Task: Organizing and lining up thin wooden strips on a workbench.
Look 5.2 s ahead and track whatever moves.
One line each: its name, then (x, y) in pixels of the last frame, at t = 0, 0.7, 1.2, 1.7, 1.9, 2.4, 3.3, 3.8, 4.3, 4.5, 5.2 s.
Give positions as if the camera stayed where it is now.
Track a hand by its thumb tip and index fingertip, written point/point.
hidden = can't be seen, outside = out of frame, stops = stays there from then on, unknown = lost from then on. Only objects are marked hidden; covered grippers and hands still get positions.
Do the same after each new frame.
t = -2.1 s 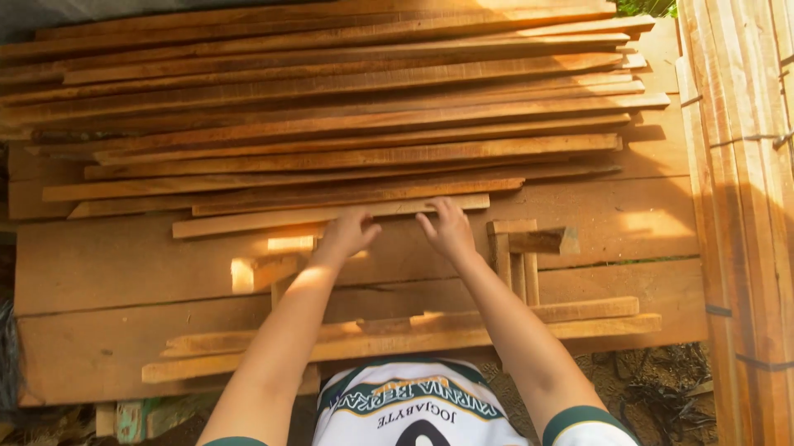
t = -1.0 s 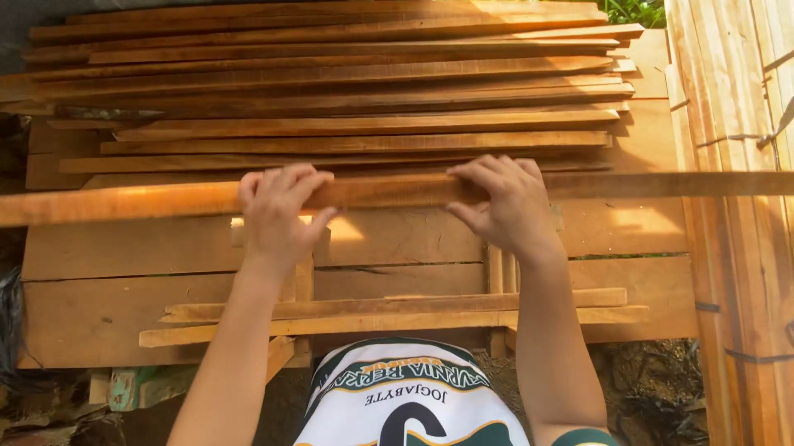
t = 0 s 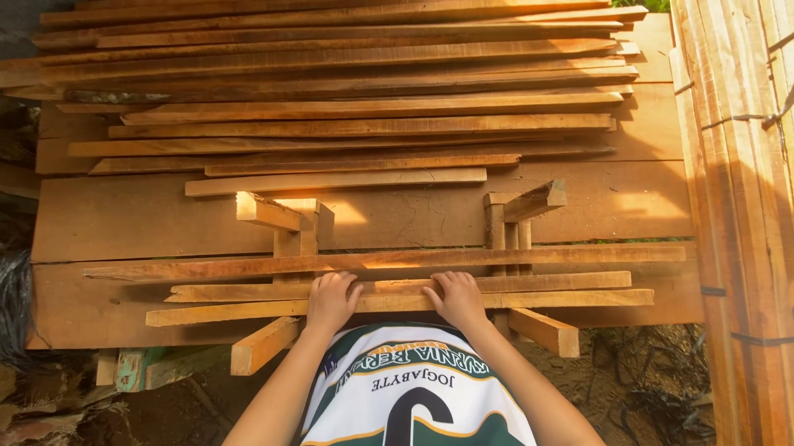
long reddish wooden strip: (387, 259) (389, 269) (386, 289) stops
medium wooden strip with notched end: (402, 287) (408, 263) (404, 268) (403, 274) (403, 272) (405, 269) (396, 269) stops
left hand: (361, 288)/(355, 277) (368, 283)/(359, 264) (369, 280)/(362, 263) (375, 295)/(359, 269) (380, 294)/(361, 266) (381, 296)/(360, 262) (380, 313)/(358, 254) (362, 308)/(362, 257) stops
right hand: (426, 290)/(434, 279) (431, 278)/(440, 260) (423, 279)/(434, 262) (421, 279)/(428, 267) (418, 277)/(429, 268) (420, 272)/(421, 258) (408, 276)/(425, 264) (409, 275)/(426, 260) (403, 319)/(410, 257) (408, 315)/(414, 261) (427, 314)/(419, 261)

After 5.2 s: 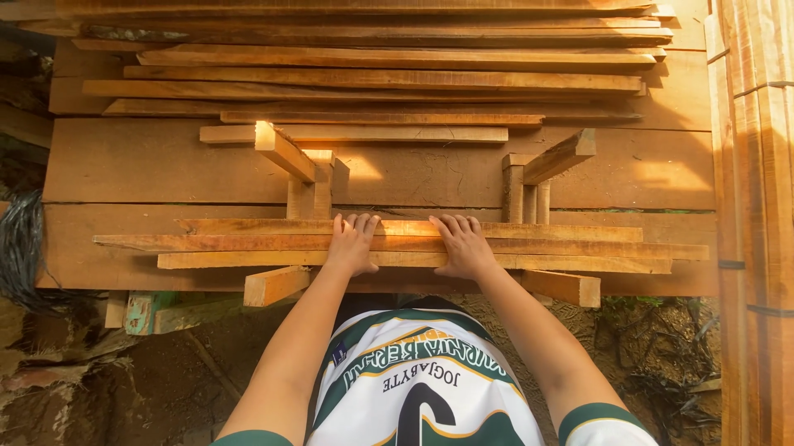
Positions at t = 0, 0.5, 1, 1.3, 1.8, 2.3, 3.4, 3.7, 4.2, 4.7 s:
short reddish wooden strip: (381, 118) (381, 118) (381, 118) (381, 118) (395, 123) stops
wooden strip with pointed tip: (395, 58) (395, 58) (395, 58) (395, 58) (395, 58) (395, 58) (411, 80) (428, 97) (438, 100) (409, 229)
left hand: (373, 271)/(375, 217) (383, 274)/(376, 220) (403, 174)/(389, 164) (400, 92)/(384, 66) (392, 140)/(383, 125) (397, 142)/(388, 132) (368, 84)/(361, 72) (363, 105)/(359, 77) (420, 113)/(404, 88) (401, 243)/(392, 219)
right hand: (439, 273)/(434, 219) (432, 274)/(438, 220) (441, 166)/(450, 152) (460, 99)/(476, 71) (460, 128)/(469, 107) (459, 128)/(473, 116) (468, 92)/(481, 74) (469, 111)/(472, 88) (510, 126)/(514, 97) (460, 246)/(464, 222)

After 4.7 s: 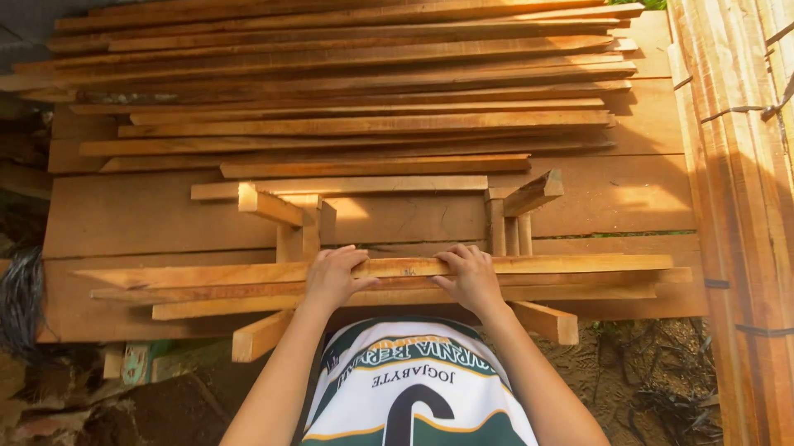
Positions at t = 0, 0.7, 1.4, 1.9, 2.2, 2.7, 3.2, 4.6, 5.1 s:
wooden strip with pointed tip: (385, 268) (397, 297) stops
left hand: (376, 284)/(366, 260) (365, 314)/(364, 291) (369, 302)/(365, 278) (368, 311)/(368, 290) (364, 313)/(366, 292) (366, 308)/(365, 287) stops
right hand: (435, 282)/(438, 258) (434, 310)/(433, 288) (430, 294)/(435, 279) (428, 309)/(428, 289) (427, 311)/(425, 290) (425, 304)/(425, 284) (417, 306)/(421, 286) (413, 305)/(412, 285) (416, 307)/(414, 286)

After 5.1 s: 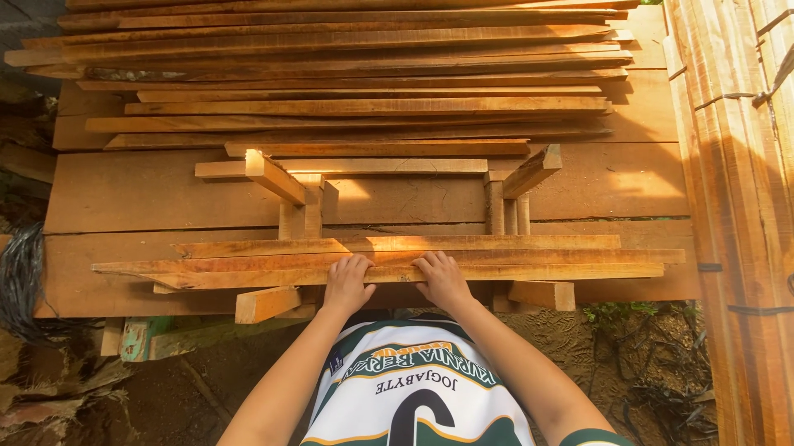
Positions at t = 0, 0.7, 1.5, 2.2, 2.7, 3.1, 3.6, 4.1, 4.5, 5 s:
wooden strip with pointed tip: (399, 273) (401, 240) (399, 224) (405, 224) stops
golden square-ended wooden strip: (367, 107) (367, 107) (367, 107) (367, 107) (388, 116) (390, 115) (397, 236) (404, 256) (411, 282) (410, 280)
left hand: (372, 287)/(371, 268) (378, 259)/(374, 232) (371, 236)/(369, 219) (364, 128)/(352, 105) (345, 127)/(347, 112) (371, 130)/(361, 121) (394, 247)/(393, 233) (382, 267)/(381, 249) (377, 295)/(378, 275) (376, 291)/(378, 272)
right hand: (419, 285)/(417, 264) (412, 256)/(417, 234) (418, 233)/(416, 215) (417, 125)/(423, 103) (423, 129)/(429, 113) (426, 120)/(446, 112) (431, 248)/(440, 229) (430, 264)/(432, 244) (433, 293)/(428, 272) (429, 289)/(428, 270)

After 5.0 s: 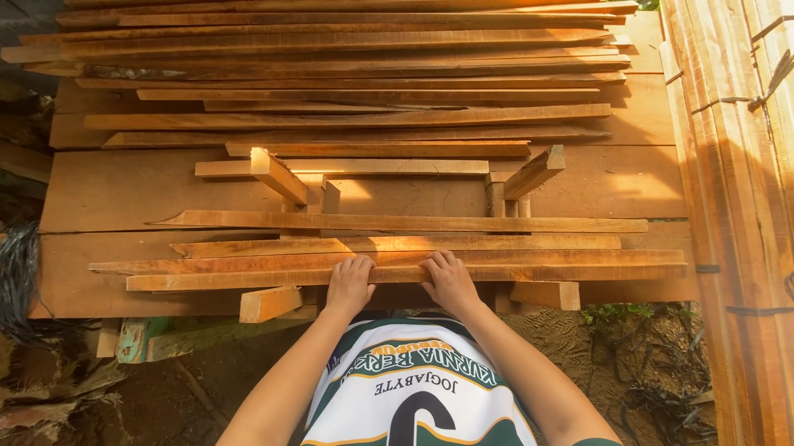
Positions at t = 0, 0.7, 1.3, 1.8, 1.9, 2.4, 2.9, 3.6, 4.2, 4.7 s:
long brown tapered wooden strip: (344, 41) (344, 41) (344, 41) (344, 41) (344, 41) (344, 41) (344, 41) (344, 41) (366, 55) (393, 59)
left hand: (371, 286)/(373, 267) (377, 282)/(374, 263) (385, 284)/(376, 263) (378, 283)/(373, 273) (378, 282)/(373, 271) (379, 284)/(376, 270) (384, 284)/(376, 263) (405, 253)/(385, 255) (358, 65)/(354, 48) (360, 53)/(360, 35)
right hand: (424, 284)/(423, 266) (415, 282)/(417, 265) (412, 282)/(419, 262) (427, 279)/(422, 266) (426, 278)/(419, 264) (422, 281)/(418, 260) (416, 272)/(419, 254) (417, 220)/(423, 226) (424, 66)/(433, 42) (428, 62)/(441, 41)

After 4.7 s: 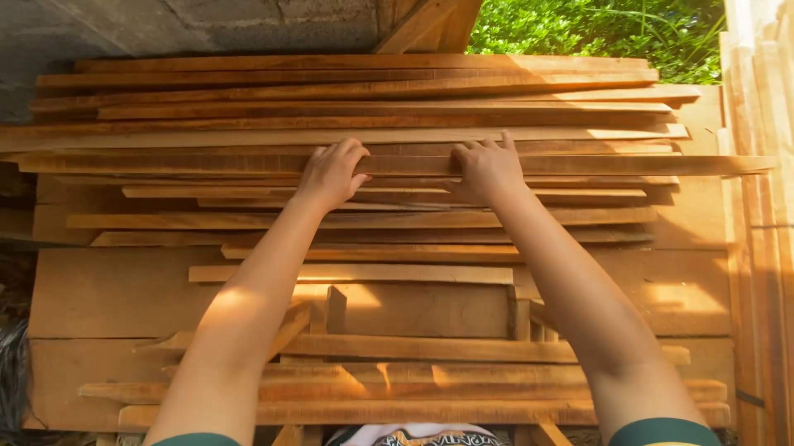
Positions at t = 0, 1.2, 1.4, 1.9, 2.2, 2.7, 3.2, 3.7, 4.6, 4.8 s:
long brown tapered wooden strip: (403, 165) (405, 407) (407, 413) (406, 422) (407, 418) (408, 419) (407, 419) (408, 414) (397, 421) (397, 425)
left hand: (364, 178)/(365, 156) (378, 399)/(374, 384) (383, 414)/(376, 390) (389, 439)/(373, 396) (388, 436)/(373, 396) (387, 436)/(375, 397) (386, 433)/(376, 399) (387, 425)/(380, 396) (389, 438)/(382, 396) (384, 439)/(381, 401)
right hand: (445, 186)/(461, 158) (440, 412)/(439, 390) (433, 422)/(437, 397) (424, 436)/(436, 403) (428, 442)/(434, 400) (423, 428)/(434, 403) (418, 424)/(426, 403) (419, 422)/(425, 403) (411, 424)/(414, 409) (410, 419)/(418, 392)

